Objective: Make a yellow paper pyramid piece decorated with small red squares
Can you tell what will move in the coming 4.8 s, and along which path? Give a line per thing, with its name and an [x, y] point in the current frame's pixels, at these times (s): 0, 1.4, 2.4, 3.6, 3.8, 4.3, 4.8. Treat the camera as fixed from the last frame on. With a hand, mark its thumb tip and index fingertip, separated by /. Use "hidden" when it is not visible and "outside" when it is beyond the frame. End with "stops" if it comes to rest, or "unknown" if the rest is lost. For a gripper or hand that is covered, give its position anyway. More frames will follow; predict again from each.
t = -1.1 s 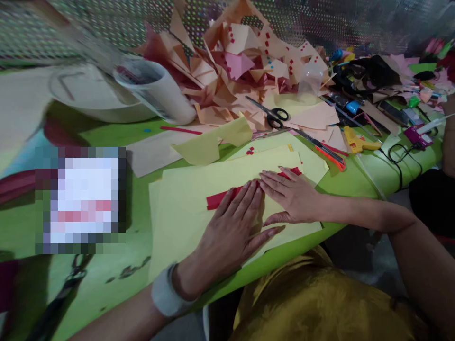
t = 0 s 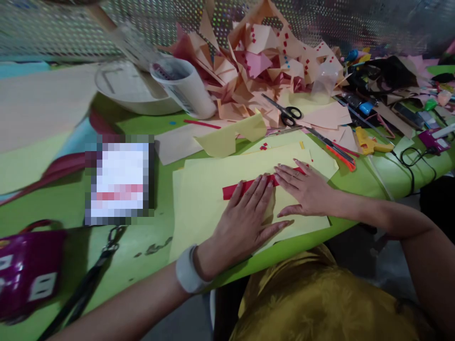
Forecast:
left hand: [285, 225]/[277, 183] [262, 176]/[259, 178] [256, 185]/[249, 190] [306, 223]/[278, 173] [301, 227]/[278, 173] [267, 240]/[253, 186] [246, 248]/[236, 196]
right hand: [277, 216]/[273, 177] [282, 184]/[291, 183] [280, 183]/[292, 186] [281, 183]/[293, 184] [280, 183]/[293, 184] [284, 186]/[298, 183] [305, 182]/[320, 178]

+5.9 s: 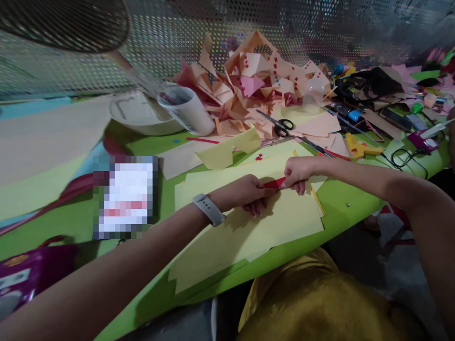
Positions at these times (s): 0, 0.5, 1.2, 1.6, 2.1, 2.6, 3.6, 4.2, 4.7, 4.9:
wide red paper strip: [264, 187] [260, 191] [265, 189] [258, 188] [246, 187] stops
orange and black utility knife: [320, 149] [320, 149] [322, 150] [322, 154] [318, 159] [309, 171] [306, 172] [310, 172] [305, 177] [305, 177]
left hand: [289, 192]/[264, 209] [238, 214]/[211, 231] [252, 201]/[251, 189] [278, 222]/[278, 185] [267, 220]/[268, 183] [268, 223]/[269, 186] [273, 221]/[270, 185] stops
right hand: [278, 193]/[292, 188] [287, 192]/[304, 186] [320, 153]/[325, 150] [325, 160]/[326, 157] [326, 165]/[320, 157] [306, 170]/[309, 167] [308, 180]/[303, 162] [318, 176]/[312, 167] [316, 178]/[307, 172] [318, 179]/[308, 173]

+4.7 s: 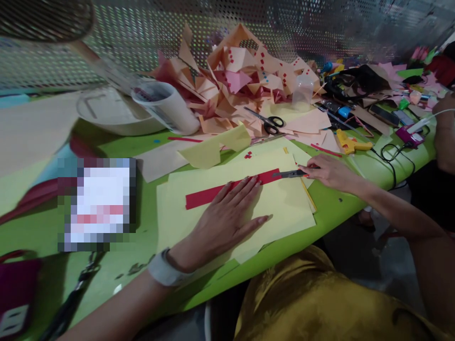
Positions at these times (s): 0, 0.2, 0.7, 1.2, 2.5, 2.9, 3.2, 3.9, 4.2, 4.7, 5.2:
wide red paper strip: [234, 188] [234, 188] [234, 188] [235, 188] [234, 187] [245, 184] stops
orange and black utility knife: [296, 173] [296, 174] [292, 175] [294, 175] [287, 182] [289, 176] [285, 180] [282, 185] [279, 188] [281, 183] [271, 188]
left hand: [266, 220]/[262, 184] [266, 220]/[262, 184] [267, 220]/[262, 184] [267, 221]/[262, 184] [267, 222]/[261, 183] [271, 219]/[266, 178] [262, 225]/[256, 182] [264, 225]/[256, 181] [262, 225]/[255, 180] [238, 233]/[229, 189] [239, 232]/[232, 189]
right hand: [308, 175]/[299, 169] [310, 176]/[300, 171] [307, 178]/[297, 172] [307, 176]/[296, 171] [299, 185]/[288, 177] [301, 182]/[292, 173] [295, 184]/[289, 177] [291, 191]/[285, 184] [292, 194]/[284, 185] [293, 188]/[286, 180] [283, 194]/[275, 185]

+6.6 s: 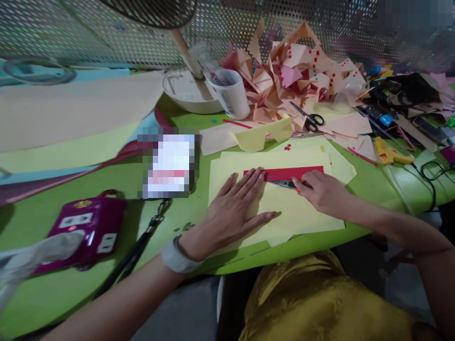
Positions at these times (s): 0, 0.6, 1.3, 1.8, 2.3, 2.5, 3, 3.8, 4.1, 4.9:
orange and black utility knife: [289, 184] [284, 183] [281, 185] [275, 184] [274, 185] [274, 185] [270, 190] [343, 158] [354, 167] [354, 167]
black-handled scissors: [309, 117] [309, 117] [309, 117] [309, 117] [309, 117] [309, 117] [309, 117] [309, 117] [309, 117] [321, 112]
left hand: [273, 217]/[269, 174] [262, 217]/[252, 172] [264, 218]/[254, 172] [262, 218]/[254, 173] [261, 216]/[256, 174] [259, 213]/[254, 175] [251, 205]/[250, 170] [256, 197]/[254, 181] [278, 196]/[270, 181] [295, 176]/[293, 181]
right hand: [301, 190]/[294, 181] [298, 191]/[289, 180] [292, 191]/[284, 181] [288, 190]/[278, 181] [284, 191]/[277, 181] [284, 191]/[277, 182] [285, 194]/[277, 186] [350, 165]/[348, 157] [322, 129]/[322, 130] [324, 123]/[326, 125]

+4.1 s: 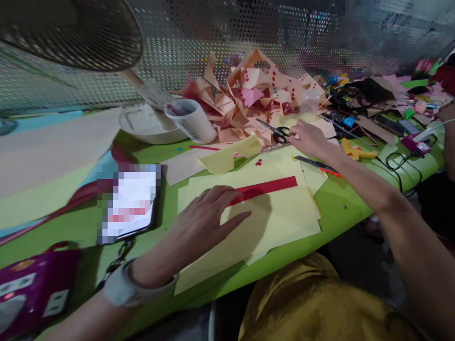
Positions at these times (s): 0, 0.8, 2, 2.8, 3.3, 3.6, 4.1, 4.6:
thin red paper strip: hidden hidden hidden [246, 224] [228, 219] [215, 224] [219, 228] [218, 230]
black-handled scissors: [275, 132] [285, 123] [284, 153] [280, 154] [277, 174] [273, 178] [273, 189] [273, 193]
left hand: [249, 213]/[243, 199] [269, 188]/[268, 193] [267, 191]/[269, 191] [278, 185]/[277, 185] [255, 182]/[252, 187] [241, 178]/[242, 185] [244, 181]/[249, 180] [245, 184]/[250, 184]
right hand: [290, 139]/[291, 140] [291, 133]/[293, 134] [282, 166]/[286, 163] [277, 167]/[283, 166] [272, 184]/[284, 181] [268, 187]/[284, 188] [268, 203]/[283, 196] [268, 207]/[284, 198]

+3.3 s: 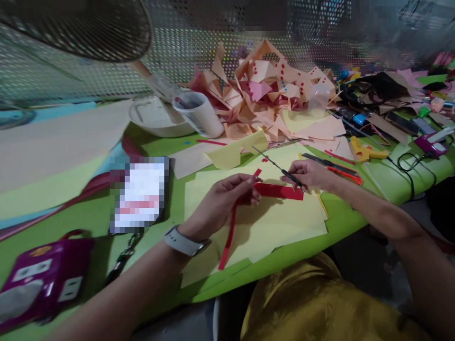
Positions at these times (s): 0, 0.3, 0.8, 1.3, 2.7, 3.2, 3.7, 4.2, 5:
thin red paper strip: [233, 216] [220, 220] [224, 224] stops
black-handled scissors: [283, 171] [279, 176] [278, 187] [277, 191] [281, 187] [279, 185] [279, 187] stops
left hand: [261, 179]/[258, 184] [247, 175]/[248, 181] [250, 178]/[255, 177] [251, 180]/[256, 181] [251, 181]/[252, 188] stops
right hand: [278, 182]/[290, 179] [274, 185]/[290, 186] [273, 201]/[289, 195] [274, 205]/[290, 196] [279, 196]/[292, 194] [276, 198]/[292, 196] [275, 199]/[290, 197] [275, 201]/[291, 197] [275, 205]/[291, 198]

